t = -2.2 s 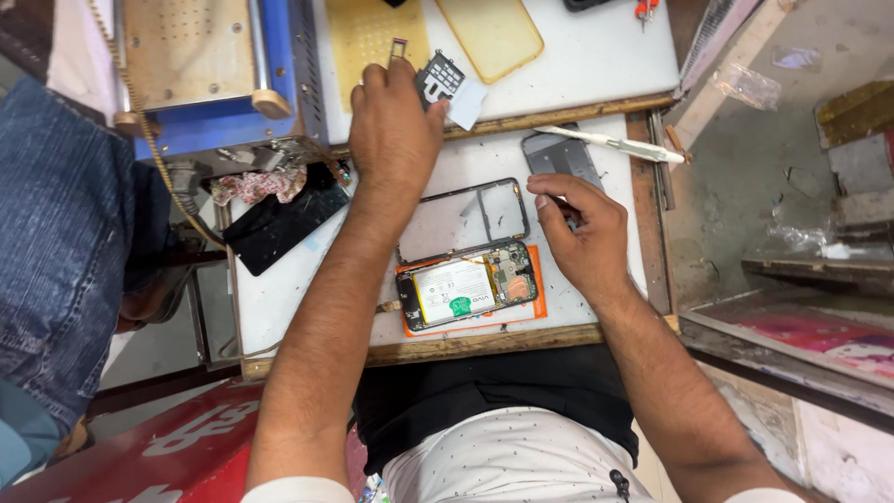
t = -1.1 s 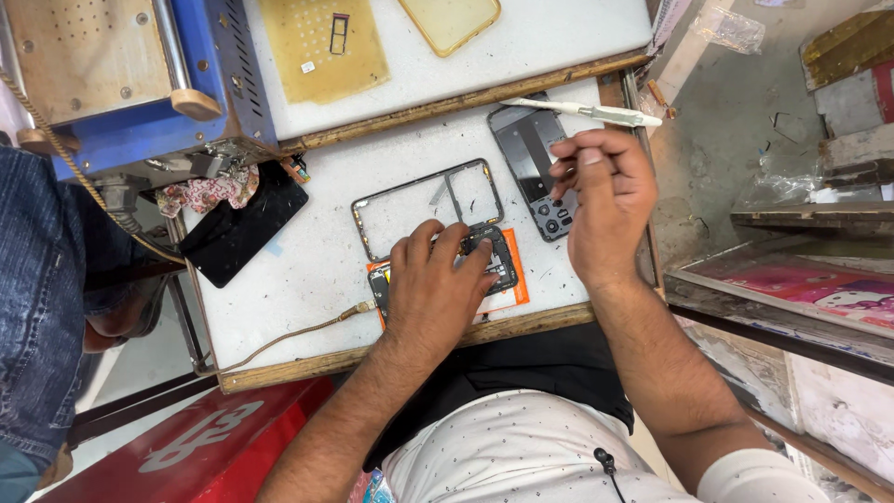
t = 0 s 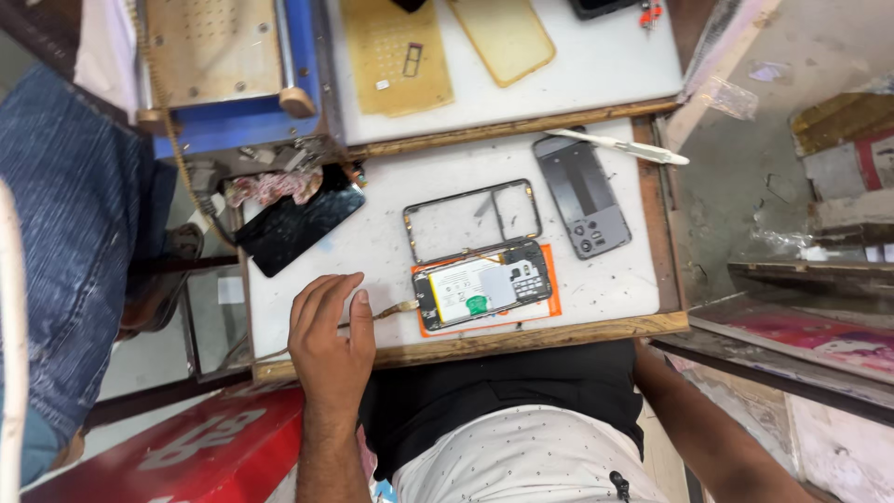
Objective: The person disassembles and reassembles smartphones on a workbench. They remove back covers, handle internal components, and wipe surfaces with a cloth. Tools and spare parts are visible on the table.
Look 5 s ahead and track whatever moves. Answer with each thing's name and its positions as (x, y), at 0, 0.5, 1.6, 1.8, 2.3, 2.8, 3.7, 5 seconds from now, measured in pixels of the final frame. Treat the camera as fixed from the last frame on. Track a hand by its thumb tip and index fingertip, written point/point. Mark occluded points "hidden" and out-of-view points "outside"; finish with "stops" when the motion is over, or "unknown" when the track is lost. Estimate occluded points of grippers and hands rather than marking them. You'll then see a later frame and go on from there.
grey phone back cover: (580, 194) (580, 194) (580, 194) (580, 194) (581, 180) (624, 216) (478, 300) (396, 285)
opened smartphone with exposed battery: (481, 286) (481, 286) (486, 278) (491, 280) (507, 280) (468, 298) stops
left hand: (360, 293)/(357, 278) (394, 314)/(387, 293) (443, 327)/(426, 263) (439, 324)/(426, 261) (439, 303)/(424, 265) (469, 325)/(464, 300) (484, 332)/(488, 285) (356, 279)/(448, 254)
right hand: (608, 279)/(607, 278) (628, 253)/(628, 256) (546, 299)/(551, 263) (562, 296)/(561, 267) (566, 246)/(602, 179) (627, 287)/(663, 193) (505, 261)/(504, 245) (672, 233)/(668, 224)

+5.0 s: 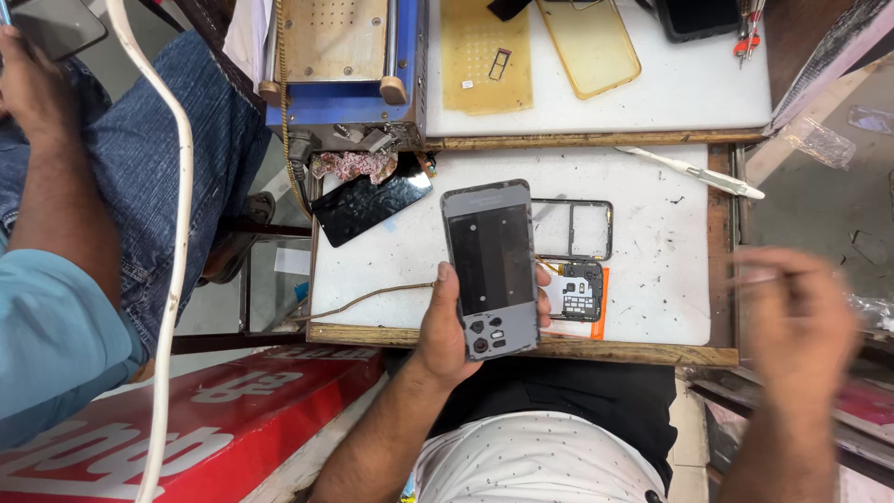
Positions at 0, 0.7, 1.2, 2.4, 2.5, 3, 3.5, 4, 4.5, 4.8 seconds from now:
grey phone back cover: (492, 268) (571, 300) (539, 330) (565, 306) (586, 304) (619, 283) (617, 285) (588, 300) (598, 308) (502, 268)
left hand: (439, 262)/(527, 256) (538, 258)/(532, 279) (482, 230)/(486, 254) (461, 251)/(458, 259) (419, 240)/(419, 244) (515, 306)/(519, 280) (565, 318)/(570, 279) (596, 349)/(574, 306) (539, 316)/(538, 306) (494, 269)/(509, 255)
right hand: (755, 279)/(750, 269) (576, 301)/(573, 291) (556, 327)/(545, 318) (568, 307)/(574, 297) (588, 299)/(586, 286) (635, 283)/(612, 264) (620, 288)/(611, 276) (601, 298)/(594, 288) (613, 291)/(593, 278) (566, 314)/(555, 319)

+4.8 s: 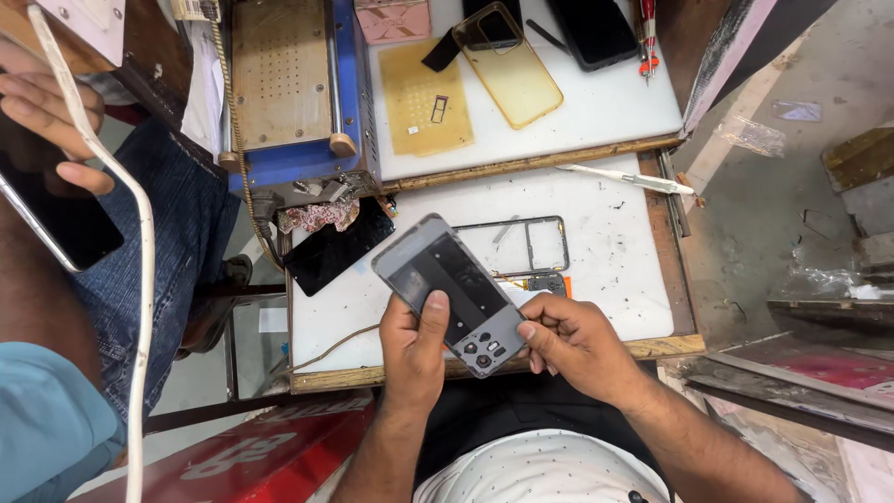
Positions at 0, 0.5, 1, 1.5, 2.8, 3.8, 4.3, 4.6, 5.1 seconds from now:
grey phone back cover: (451, 295) (454, 298) (465, 300) (528, 316) (521, 329) (521, 318) (538, 320) (548, 313) (463, 299)
left hand: (444, 297)/(458, 281) (398, 302)/(495, 285) (445, 291)/(509, 283) (543, 327)/(561, 316) (530, 321)/(558, 312) (531, 326)/(544, 300) (538, 334)/(541, 284) (539, 347)/(543, 281) (476, 294)/(498, 272)
right hand: (524, 329)/(516, 335) (530, 333)/(515, 325) (530, 329)/(529, 344) (562, 285)/(556, 268) (559, 282)/(550, 285) (555, 292)/(552, 286) (567, 277)/(560, 274) (574, 286)/(571, 273) (703, 255)/(684, 264)

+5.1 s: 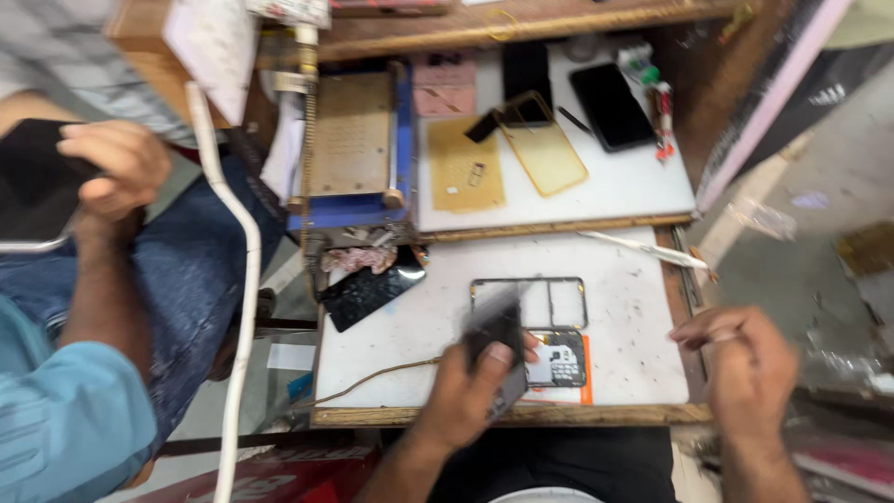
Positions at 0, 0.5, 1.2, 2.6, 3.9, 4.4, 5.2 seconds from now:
grey phone back cover: (496, 354) (476, 334) (533, 341) (533, 391) (546, 396) (565, 380) (522, 404)
left hand: (509, 349)/(529, 332) (478, 331)/(506, 318) (538, 358)/(535, 334) (546, 396)/(550, 349) (522, 370)/(565, 357) (570, 399)/(566, 362) (502, 357)/(562, 377)
right hand: (722, 332)/(704, 340) (728, 331)/(708, 342) (557, 337)/(562, 325) (581, 338)/(578, 324) (589, 352)/(588, 333) (593, 353)/(596, 340) (662, 377)/(662, 335)

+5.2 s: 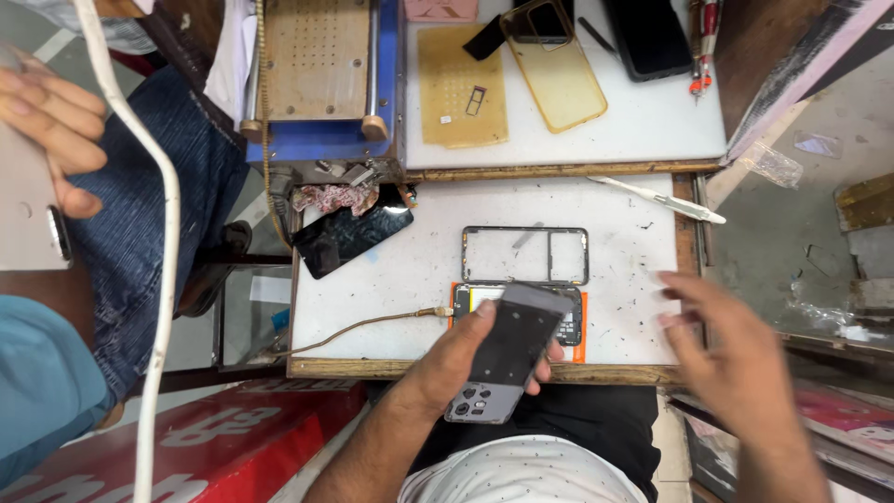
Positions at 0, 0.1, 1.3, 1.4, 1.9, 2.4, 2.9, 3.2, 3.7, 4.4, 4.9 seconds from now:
grey phone back cover: (507, 352) (524, 375) (478, 332) (482, 338) (509, 352) (537, 364) (543, 360) (547, 358) (659, 274) (632, 268) (506, 245)
pink floral cloth: (335, 200) (335, 200) (335, 200) (335, 200) (335, 200) (335, 200) (335, 200) (335, 200) (335, 200) (338, 187) (492, 276)
left hand: (488, 302)/(551, 321) (520, 321)/(569, 337) (475, 333)/(515, 320) (483, 341)/(522, 326) (456, 344)/(538, 343) (499, 359)/(553, 356) (587, 381)/(602, 345) (495, 356)/(573, 349) (530, 267)/(525, 264) (331, 201)/(322, 200) (544, 294)/(558, 272)
right hand: (659, 321)/(665, 277) (581, 349)/(575, 300) (534, 328)/(526, 297) (526, 320)/(525, 294) (564, 301)/(553, 288) (563, 333)/(577, 293) (631, 335)/(598, 309) (693, 320)/(605, 250) (747, 229)/(653, 193) (704, 221)/(635, 188) (557, 211)/(483, 196)

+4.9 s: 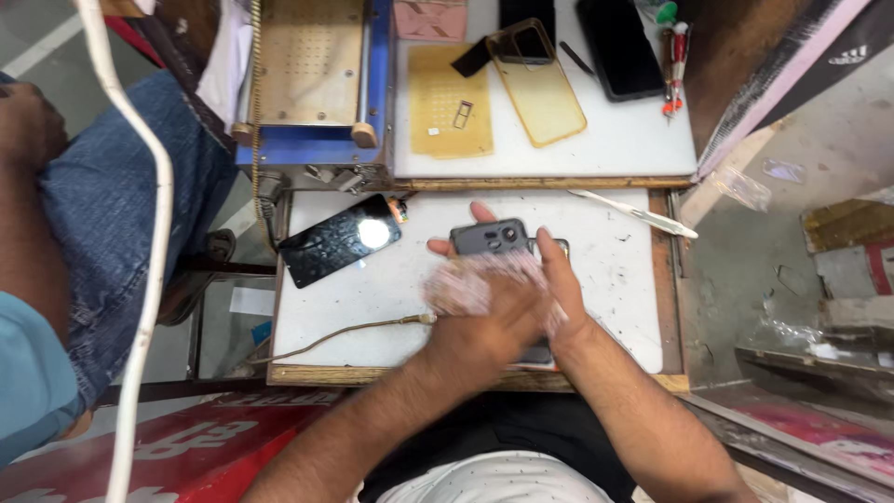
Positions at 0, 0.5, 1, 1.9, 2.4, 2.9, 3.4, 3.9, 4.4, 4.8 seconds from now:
grey phone back cover: (496, 258) (491, 249) (505, 287) (538, 268) (531, 300) (525, 300) (535, 304) (536, 308) (590, 304) (635, 453)
pink floral cloth: (482, 286) (486, 287) (430, 222) (499, 298) (538, 267) (534, 286) (517, 315) (521, 279) (366, 264) (383, 241)
left hand: (531, 307)/(546, 286) (533, 345)/(548, 318) (462, 270)/(469, 251) (510, 337)/(518, 314) (526, 282)/(533, 264) (521, 278)/(521, 262) (513, 287)/(518, 271) (514, 289)/(524, 272) (342, 235)/(357, 209) (521, 459)/(543, 419)
right hand: (546, 228)/(475, 211) (542, 196)/(459, 183) (540, 227)/(462, 232) (607, 229)/(536, 174) (569, 272)/(507, 223) (547, 289)/(508, 228) (574, 265)/(518, 226) (577, 274)/(525, 224) (654, 261)/(608, 210) (762, 450)/(660, 462)

